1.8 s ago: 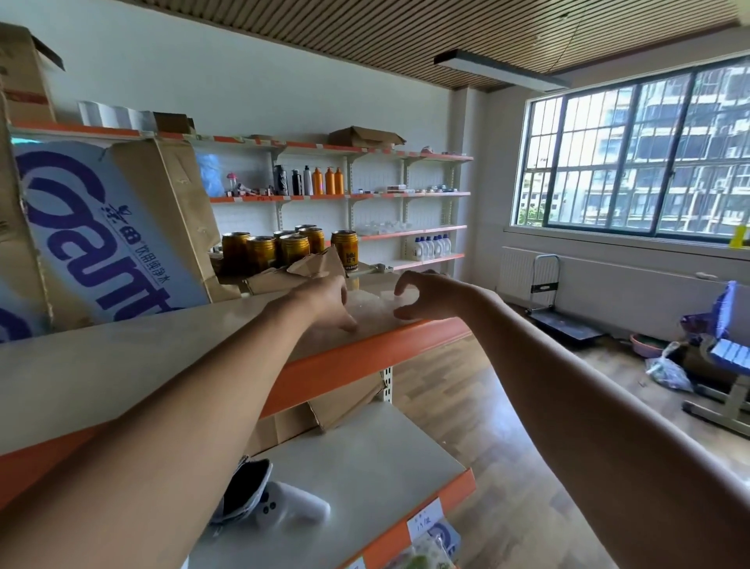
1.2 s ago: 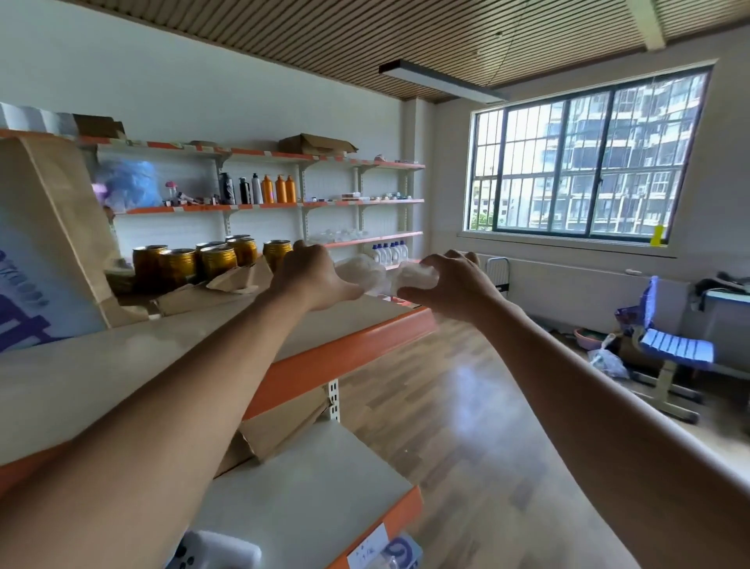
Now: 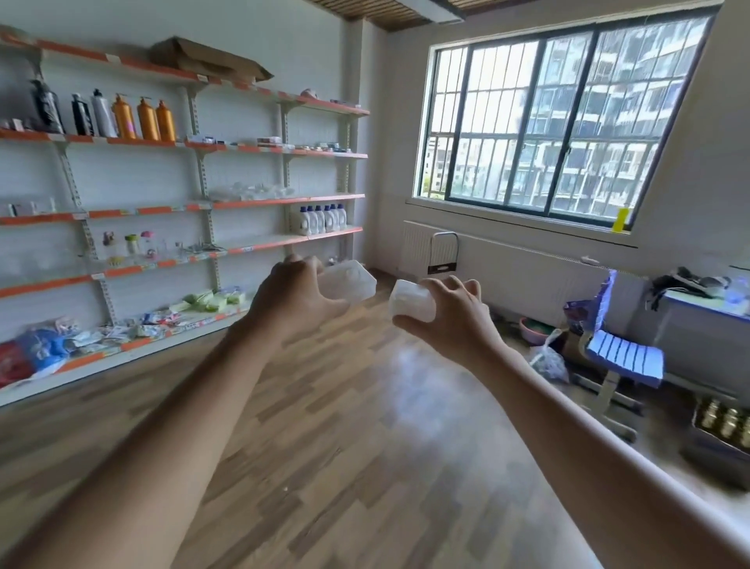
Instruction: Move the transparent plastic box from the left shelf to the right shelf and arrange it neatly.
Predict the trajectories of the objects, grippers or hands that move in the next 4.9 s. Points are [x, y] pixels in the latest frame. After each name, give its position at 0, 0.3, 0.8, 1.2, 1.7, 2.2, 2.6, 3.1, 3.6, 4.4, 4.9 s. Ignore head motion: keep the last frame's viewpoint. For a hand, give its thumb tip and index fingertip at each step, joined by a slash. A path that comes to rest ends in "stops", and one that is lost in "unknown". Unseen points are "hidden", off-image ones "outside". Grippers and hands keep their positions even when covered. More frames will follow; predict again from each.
clear rectangular plastic box: [347, 282] [351, 252] [361, 216] [356, 207] [353, 192] [355, 185] [345, 183] [331, 180] [321, 184] [308, 191] [308, 188]
clear rectangular plastic box: [412, 302] [396, 259] [390, 217] [377, 205] [369, 192] [369, 182] [358, 180] [341, 176] [333, 176] [318, 183] [318, 178]
left hand: [351, 303]/[321, 271] [352, 263]/[333, 239] [362, 224]/[348, 210] [356, 213]/[347, 202] [354, 196]/[347, 190] [356, 188]/[350, 183] [346, 187]/[341, 183] [331, 183]/[326, 179] [322, 186]/[317, 182] [308, 193]/[304, 190] [307, 188]/[305, 189]
right hand: [393, 315]/[419, 280] [384, 270]/[402, 247] [382, 226]/[392, 212] [372, 213]/[379, 204] [365, 199]/[371, 192] [365, 189]/[369, 184] [355, 187]/[357, 181] [339, 184]/[340, 178] [329, 186]/[328, 181] [316, 195]/[314, 192] [310, 189]/[309, 189]

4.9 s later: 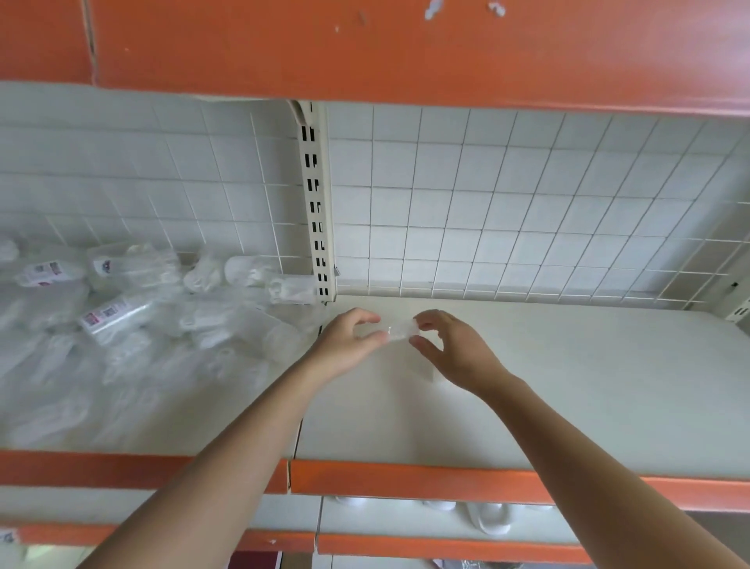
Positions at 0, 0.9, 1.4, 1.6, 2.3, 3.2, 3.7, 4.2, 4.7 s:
clear rectangular plastic box: [396, 330] [375, 307] [360, 301] [375, 306] [364, 308] stops
clear rectangular plastic box: [442, 371] [442, 371] [442, 371] [442, 371] [442, 371] [432, 354] [460, 355] [447, 339] [420, 316]
left hand: [386, 331]/[381, 319] [349, 310]/[354, 297] [382, 314]/[344, 274] [372, 334]/[370, 264] [344, 325]/[350, 320] [414, 365]/[425, 337] [425, 365]/[437, 335] [417, 331]/[414, 316] [379, 316]/[383, 314]
right hand: [411, 337]/[415, 323] [385, 333]/[390, 291] [396, 320]/[381, 316] [391, 321]/[389, 295] [378, 319]/[383, 304] [437, 358]/[432, 333] [462, 367]/[460, 348] [459, 313]/[453, 321] [420, 336]/[427, 310]

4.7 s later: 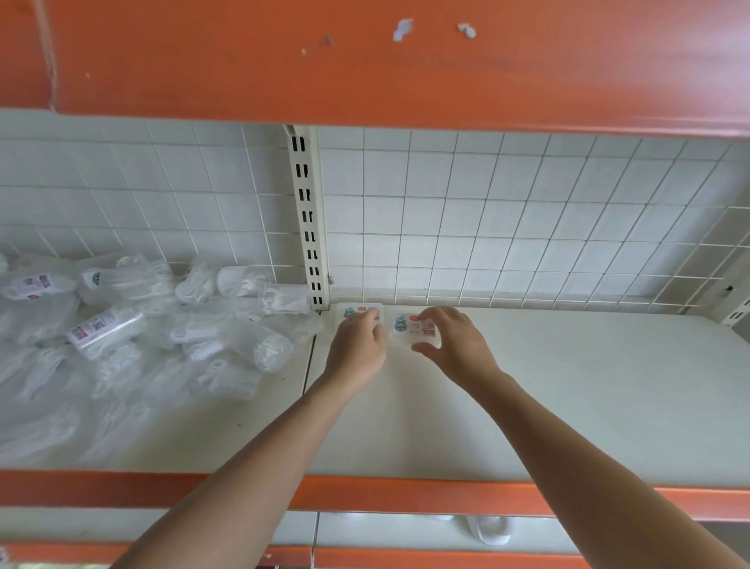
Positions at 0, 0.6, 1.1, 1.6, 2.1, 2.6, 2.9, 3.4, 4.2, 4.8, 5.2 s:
clear round plastic container: [259, 344] [259, 344] [259, 344] [259, 344] [259, 344] [261, 345] [294, 319] [337, 319] [588, 374] outside [749, 361]
clear round plastic container: [286, 298] [286, 298] [286, 298] [286, 298] [286, 298] [286, 298] [286, 298] [302, 297] [528, 346] [689, 368] [671, 348]
left hand: [373, 325]/[377, 323] [359, 339]/[372, 308] [367, 342]/[377, 312] [348, 338]/[341, 299] [231, 362]/[235, 305] [212, 356]/[237, 318] [246, 315]/[263, 291] [283, 311]/[288, 290] [534, 364]/[516, 321] [698, 389]/[672, 352] [682, 366]/[659, 326]
right hand: [415, 345]/[421, 318] [414, 335]/[404, 311] [408, 338]/[401, 310] [357, 343]/[352, 301] [280, 363]/[280, 312] [253, 361]/[272, 323] [294, 339]/[311, 306] [336, 335]/[353, 305] [586, 395]/[609, 361] outside outside

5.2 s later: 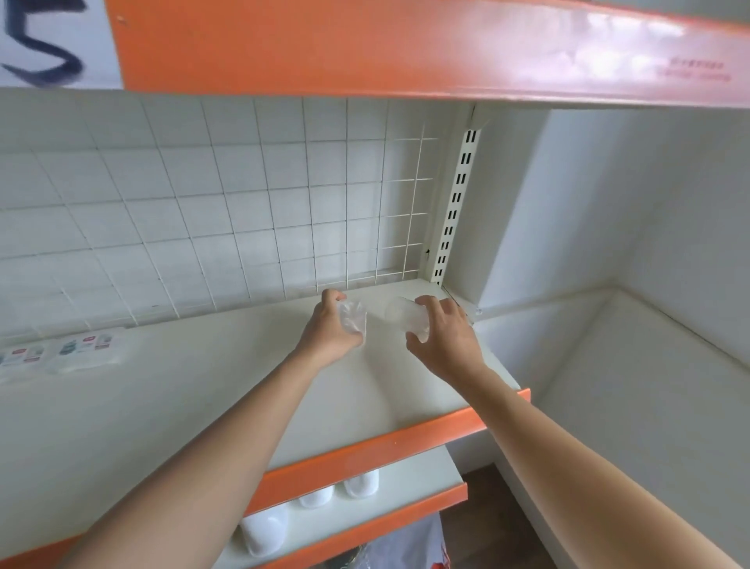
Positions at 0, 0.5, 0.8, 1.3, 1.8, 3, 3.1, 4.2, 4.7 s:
clear round plastic container: [407, 316] [434, 296] [440, 288] [440, 289] [436, 286] [436, 267] stops
clear round plastic container: [352, 318] [351, 320] [351, 320] [351, 320] [351, 320] [354, 324] [355, 321] [395, 290] [396, 289]
left hand: [356, 334]/[343, 300] [403, 313]/[413, 284] [431, 309]/[416, 281] [448, 311]/[428, 295] [417, 311]/[413, 272] [370, 324]/[351, 297] [369, 321]/[355, 297] [402, 305]/[388, 271] [386, 307]/[394, 273]
right hand: [410, 334]/[420, 303] [418, 306]/[426, 280] [439, 269]/[429, 275] [423, 275]/[429, 276] [424, 298]/[429, 279] [396, 310]/[389, 272] [385, 316]/[379, 277] [408, 280]/[398, 265] [443, 297]/[427, 264]

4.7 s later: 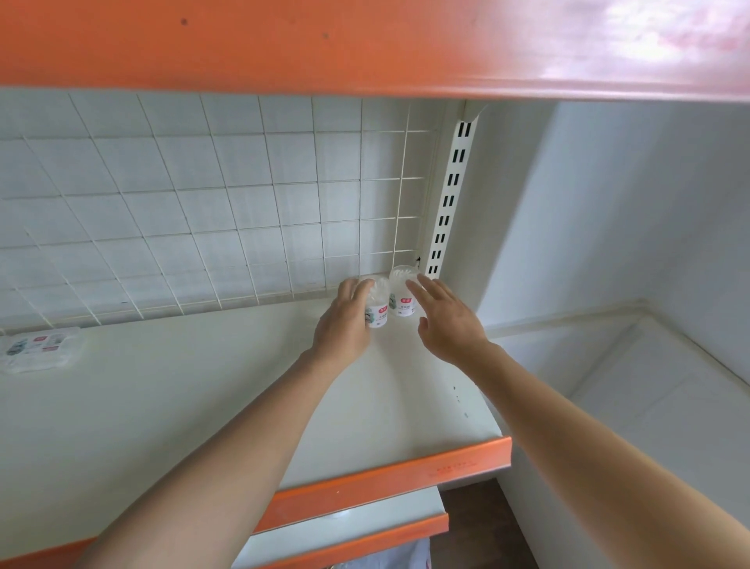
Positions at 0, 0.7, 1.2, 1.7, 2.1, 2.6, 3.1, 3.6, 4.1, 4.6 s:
left hand: [359, 323]/[372, 284] [362, 311]/[379, 274] [363, 311]/[381, 271] [349, 304]/[332, 266] [192, 367]/[152, 323] outside outside outside outside outside
right hand: [426, 315]/[411, 276] [423, 311]/[409, 275] [424, 313]/[410, 271] [375, 306]/[376, 258] [230, 361]/[232, 302] outside outside outside outside outside

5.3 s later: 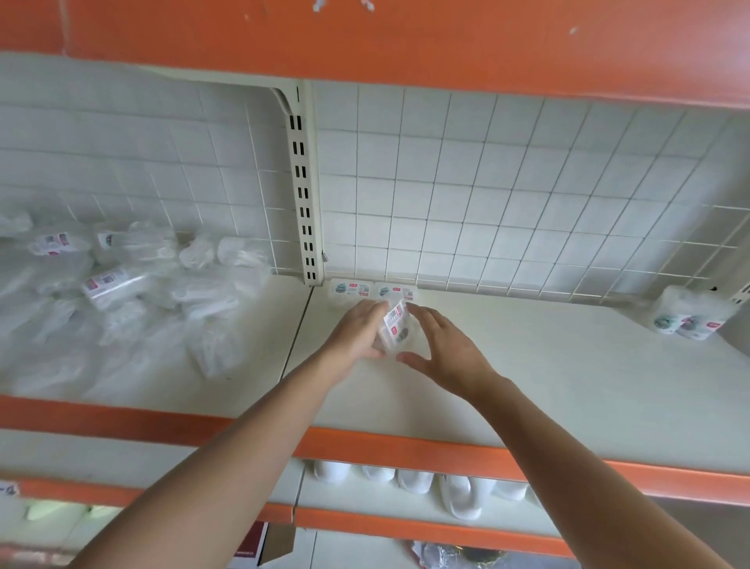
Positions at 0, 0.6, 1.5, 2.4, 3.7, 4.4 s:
clear rectangular plastic box: [395, 327] [370, 317] [349, 318] [339, 313] stops
clear rectangular plastic box: hidden hidden [436, 338] [436, 338] [420, 333] [405, 324]
left hand: [391, 301]/[393, 310] [350, 297]/[360, 303] [326, 311]/[330, 298] [320, 328]/[332, 307] [403, 325]/[404, 321] [391, 307]/[402, 295]
right hand: [396, 353]/[408, 302] [381, 328]/[383, 295] [360, 341]/[364, 309] [356, 324]/[353, 305] [441, 310]/[432, 319] [407, 317]/[407, 301]

